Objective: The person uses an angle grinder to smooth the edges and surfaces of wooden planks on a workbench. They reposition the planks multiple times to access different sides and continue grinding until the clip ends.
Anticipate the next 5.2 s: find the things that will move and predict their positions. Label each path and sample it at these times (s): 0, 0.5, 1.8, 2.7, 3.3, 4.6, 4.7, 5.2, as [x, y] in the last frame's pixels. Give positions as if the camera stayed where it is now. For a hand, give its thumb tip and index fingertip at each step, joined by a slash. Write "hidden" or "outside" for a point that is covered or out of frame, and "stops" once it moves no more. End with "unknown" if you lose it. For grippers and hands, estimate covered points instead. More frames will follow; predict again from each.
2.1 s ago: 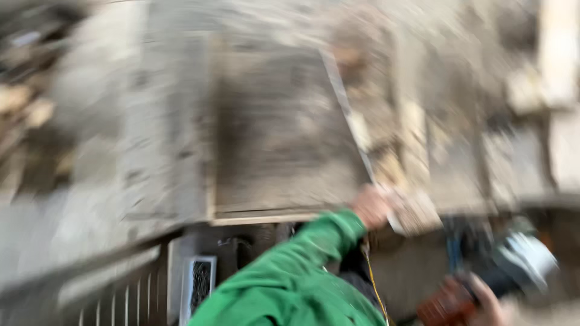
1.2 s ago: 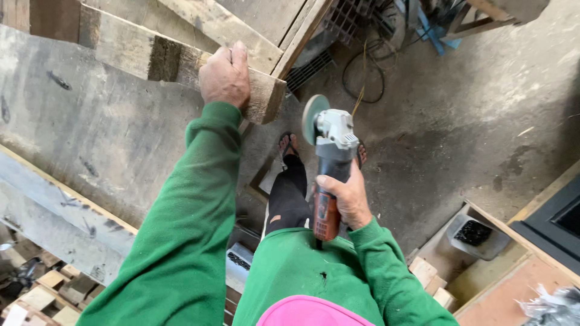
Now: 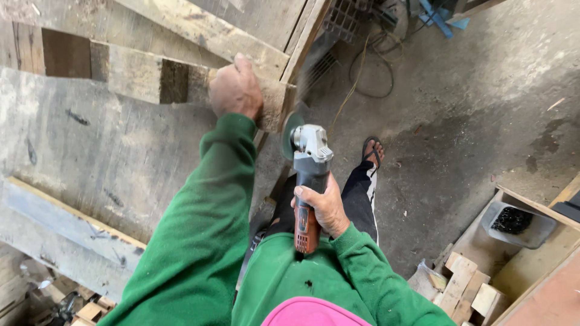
orange and grey angle grinder: [310, 183] [311, 178] [310, 158] [314, 154] [312, 150] [307, 153] [306, 151] [298, 154]
wooden plank with three blocks: [143, 75] [140, 67] [118, 60] [123, 59] [119, 61] [116, 64] [117, 65] [107, 36]
left hand: [239, 49]/[244, 75] [238, 47]/[245, 71] [234, 38]/[241, 61] [236, 39]/[243, 62] [228, 43]/[243, 73] [226, 44]/[241, 71] [227, 44]/[244, 76] [230, 27]/[237, 48]
right hand: [300, 187]/[304, 167] [298, 187]/[304, 167] [303, 153]/[302, 142] [306, 145]/[305, 136] [304, 148]/[305, 136] [300, 155]/[301, 142] [299, 152]/[301, 139] [289, 158]/[292, 149]

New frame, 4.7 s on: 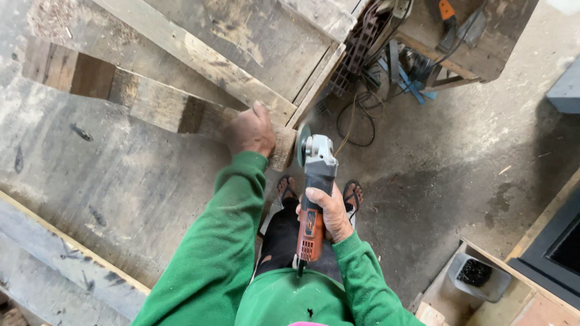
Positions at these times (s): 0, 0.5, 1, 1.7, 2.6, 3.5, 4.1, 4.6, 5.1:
orange and grey angle grinder: [315, 192] [307, 194] [309, 194] [306, 193] [323, 201] [327, 194] [320, 194] [321, 190] [307, 218]
wooden plank with three blocks: [163, 107] [161, 84] [165, 83] [168, 84] [192, 97] [190, 97] [186, 98] stops
left hand: [257, 100]/[264, 127] [262, 88]/[262, 104] [270, 83]/[270, 107] [269, 86]/[266, 108] [270, 92]/[269, 120] [270, 97]/[270, 124] stops
right hand: [311, 191]/[310, 182] [301, 197]/[301, 190] [303, 196]/[304, 191] [301, 195]/[299, 191] [318, 197]/[317, 191] [323, 193]/[317, 189] [315, 198]/[315, 185] [316, 192]/[315, 181] [299, 219]/[302, 207]

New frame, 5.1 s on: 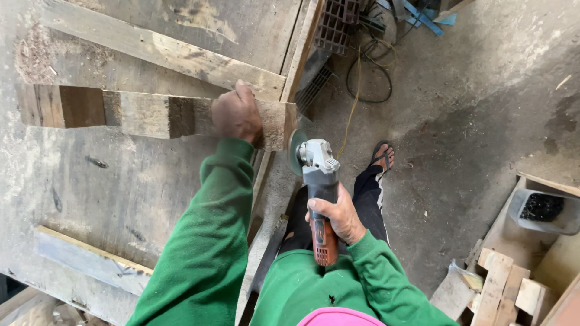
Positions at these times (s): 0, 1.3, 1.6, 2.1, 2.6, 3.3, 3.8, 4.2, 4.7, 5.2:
orange and grey angle grinder: [321, 195] [327, 187] [326, 189] [328, 191] [328, 173] [329, 171] [323, 178] [324, 186] [324, 195] [323, 195]
right hand: [311, 200]/[314, 184] [321, 186]/[317, 176] [320, 191]/[317, 181] [321, 194]/[322, 184] [320, 178]/[318, 167] [322, 169]/[321, 160] [318, 188]/[316, 173] [314, 198]/[314, 181] [313, 203]/[315, 183] [314, 205]/[316, 189]

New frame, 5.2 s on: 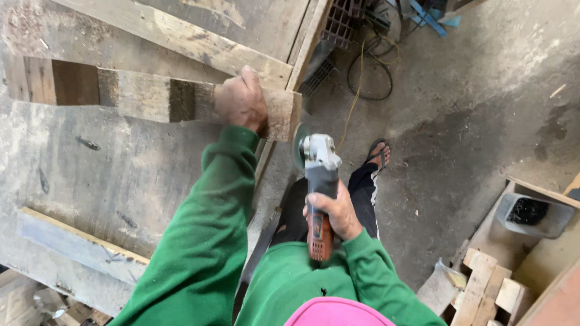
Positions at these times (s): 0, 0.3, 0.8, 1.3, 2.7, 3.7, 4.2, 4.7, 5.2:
orange and grey angle grinder: [321, 190] [321, 186] [327, 175] [330, 170] [333, 164] [333, 159] [331, 151] [330, 146] [328, 175]
wooden plank with three blocks: [153, 97] [150, 100] [150, 103] [148, 106] [152, 119] [159, 123] [162, 122] [158, 119] [153, 117]
left hand: [247, 66]/[252, 91] [241, 70]/[256, 100] [244, 71]/[255, 104] [241, 70]/[254, 103] [234, 68]/[245, 92] [231, 74]/[244, 97] [232, 78]/[246, 100] [234, 77]/[247, 98] [228, 72]/[249, 97]
right hand: [312, 199]/[313, 183] [316, 194]/[315, 182] [320, 175]/[318, 168] [327, 171]/[321, 163] [329, 163]/[323, 161] [325, 163]/[324, 150] [325, 159]/[323, 147] [327, 153]/[325, 148] [323, 188]/[320, 170]

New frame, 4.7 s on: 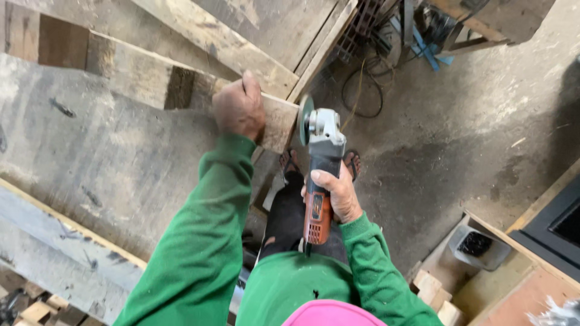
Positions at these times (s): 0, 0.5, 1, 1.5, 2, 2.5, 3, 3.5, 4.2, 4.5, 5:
orange and grey angle grinder: [322, 170] [312, 197] [309, 193] [341, 190] [331, 203] [300, 208] [327, 178] [321, 181] [335, 204] [340, 213] [340, 214]
wooden plank with three blocks: [148, 78] [142, 74] [139, 72] [142, 87] [142, 87] [142, 87] [178, 106] [133, 38] [96, 130] [95, 131] [102, 138]
left hand: [249, 72]/[255, 96] [245, 66]/[257, 96] [242, 67]/[255, 97] [224, 164]/[208, 161] [321, 271]/[311, 247] [283, 285]/[270, 258] [144, 126]/[155, 94] [86, 91]/[34, 25] [96, 107]/[36, 106] [221, 174]/[225, 124] [243, 180]/[246, 134]
right hand: [318, 177]/[316, 169] [304, 210]/[304, 189] [306, 194]/[304, 183] [342, 182]/[330, 185] [344, 185]/[328, 181] [316, 181]/[300, 180] [332, 169]/[322, 166] [328, 171]/[316, 168] [342, 198]/[326, 198] [346, 205]/[330, 202] [342, 211]/[327, 208]

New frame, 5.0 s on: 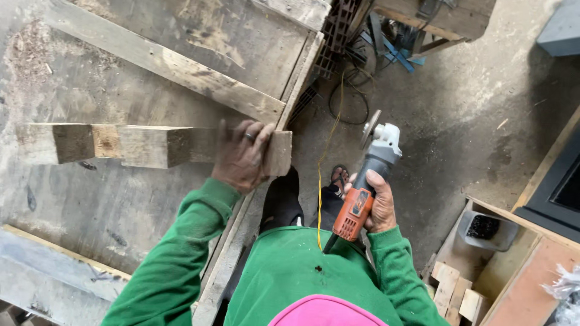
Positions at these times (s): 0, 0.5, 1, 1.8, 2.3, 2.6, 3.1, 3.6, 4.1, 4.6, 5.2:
orange and grey angle grinder: [370, 179] [370, 155] [359, 177] [319, 188] [318, 194] [319, 194] [318, 197] [317, 200] [319, 194] [321, 192] [321, 173]
wooden plank with three blocks: [152, 146] [157, 122] [172, 124] [164, 127] [161, 124] [161, 121] [160, 121] [157, 123] [157, 122] [153, 121] [151, 123]
left hand: [274, 167]/[270, 120] [347, 220]/[362, 201] [298, 150]/[297, 133] [265, 97]/[263, 116] [262, 92]/[261, 114] [264, 92]/[261, 108] [263, 90]/[262, 112] [259, 88]/[258, 111] [257, 90]/[256, 115] [254, 89]/[253, 109] [252, 90]/[253, 117]
right hand: [371, 175]/[356, 178] [369, 149]/[355, 156] [354, 174]/[352, 172] [312, 191]/[313, 181] [310, 201]/[311, 185] [311, 197]/[312, 185] [309, 204]/[310, 191] [311, 203]/[309, 190] [313, 197]/[313, 189] [315, 192]/[313, 187] [317, 174]/[316, 171]

